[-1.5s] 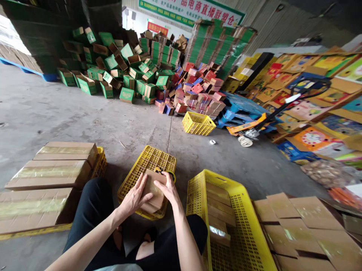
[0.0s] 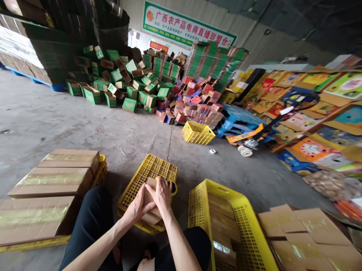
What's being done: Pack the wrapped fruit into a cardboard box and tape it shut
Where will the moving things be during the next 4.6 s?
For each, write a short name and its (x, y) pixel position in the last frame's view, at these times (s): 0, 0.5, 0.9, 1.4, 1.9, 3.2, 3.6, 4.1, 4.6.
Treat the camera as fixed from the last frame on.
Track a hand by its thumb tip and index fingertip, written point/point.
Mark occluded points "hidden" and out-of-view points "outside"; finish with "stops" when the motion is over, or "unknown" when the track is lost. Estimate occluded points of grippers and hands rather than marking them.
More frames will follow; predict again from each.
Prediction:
small brown cardboard box: (153, 200) (152, 202) (151, 204) (152, 211) (155, 210) (153, 205) stops
left hand: (152, 201)/(145, 182) (150, 202)/(146, 182) (149, 197)/(146, 182) (145, 194)/(148, 185) (141, 197)/(144, 188) (144, 191)/(148, 183) (159, 214)/(164, 199) (157, 224)/(164, 201) (156, 219)/(163, 196)
right hand: (147, 183)/(153, 179) (146, 181)/(152, 178) (150, 175)/(155, 177) (149, 180)/(151, 179) (143, 186)/(146, 181) (158, 201)/(163, 189) (163, 205)/(160, 195) (163, 208)/(165, 197) (160, 218)/(161, 205)

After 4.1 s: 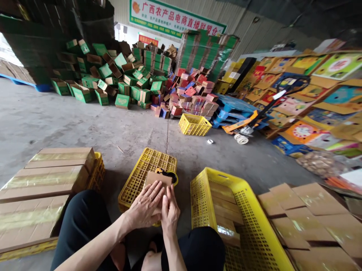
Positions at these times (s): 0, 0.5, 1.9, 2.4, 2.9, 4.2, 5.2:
left hand: (161, 214)/(166, 189) (159, 208)/(165, 185) (150, 203)/(152, 184) (161, 205)/(160, 184) (158, 203)/(160, 184) (154, 200)/(157, 182) (155, 206)/(154, 185)
right hand: (165, 197)/(167, 186) (163, 206)/(164, 194) (162, 183)/(166, 182) (167, 183)/(168, 181) (168, 188)/(168, 181) (157, 194)/(161, 184) (155, 181)/(159, 172)

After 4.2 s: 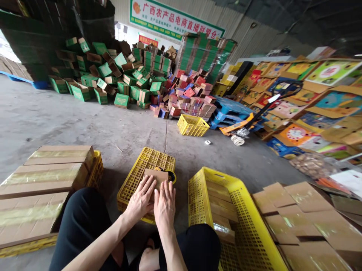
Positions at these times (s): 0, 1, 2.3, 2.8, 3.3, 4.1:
left hand: (153, 197)/(157, 180) (155, 202)/(154, 182) (141, 200)/(148, 191) (140, 199)/(148, 194) (141, 200)/(147, 195) (147, 199)/(148, 192)
right hand: (156, 191)/(160, 181) (155, 179)/(159, 170) (147, 201)/(147, 188) (145, 188)/(144, 179) (145, 190)/(142, 181) (161, 185)/(167, 177)

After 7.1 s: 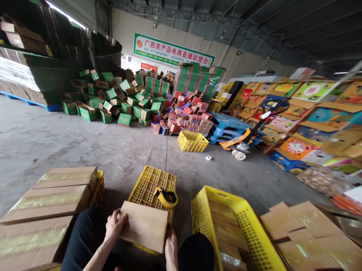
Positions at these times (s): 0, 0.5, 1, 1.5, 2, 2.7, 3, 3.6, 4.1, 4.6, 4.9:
small brown cardboard box: (144, 226) (148, 226) (148, 223) stops
left hand: (123, 211)/(121, 211) (128, 217)/(124, 214) (131, 212)/(128, 210) (132, 211)/(129, 209) (127, 208)/(130, 208) (133, 207)/(131, 208) (131, 211)/(131, 207) (147, 238)/(154, 223) (128, 227)/(131, 214) (142, 232)/(138, 211) (138, 231)/(137, 212)
right hand: (170, 229)/(167, 225) (170, 219)/(166, 220) (168, 219)/(168, 215) (144, 224)/(150, 214) (128, 225)/(131, 209) (138, 231)/(136, 218) (157, 230)/(158, 218) (155, 232)/(158, 220) (155, 232)/(158, 219) (151, 231)/(156, 219) (143, 231)/(143, 218)

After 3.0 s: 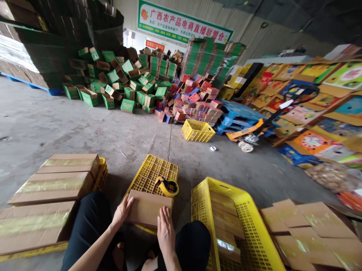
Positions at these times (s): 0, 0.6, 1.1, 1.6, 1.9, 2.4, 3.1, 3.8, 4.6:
left hand: (132, 199)/(133, 195) (148, 225)/(155, 212) (130, 213)/(133, 202) (143, 219)/(139, 200) (139, 217)/(139, 200) (134, 217)/(138, 200) (136, 218)/(137, 199) (145, 222)/(147, 202) (144, 217)/(143, 205)
right hand: (158, 219)/(159, 208) (156, 220)/(159, 209) (155, 220)/(159, 208) (152, 218)/(157, 208) (144, 218)/(144, 206) (144, 216)/(144, 205) (161, 214)/(167, 204) (151, 216)/(156, 204) (148, 221)/(153, 209)

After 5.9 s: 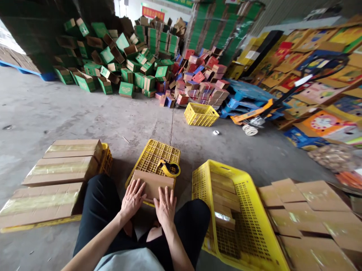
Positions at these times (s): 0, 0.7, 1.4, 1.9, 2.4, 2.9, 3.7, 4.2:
left hand: (144, 194)/(145, 183) (151, 193)/(152, 178) (144, 198)/(152, 192) (144, 194)/(150, 182) (141, 193)/(148, 180) (138, 195)/(146, 182) (145, 190)/(136, 175) (144, 199)/(147, 186)
right hand: (156, 199)/(160, 188) (156, 194)/(156, 180) (160, 197)/(154, 190) (154, 196)/(153, 182) (153, 196)/(151, 181) (158, 201)/(155, 190) (162, 192)/(173, 182) (153, 200)/(158, 189)

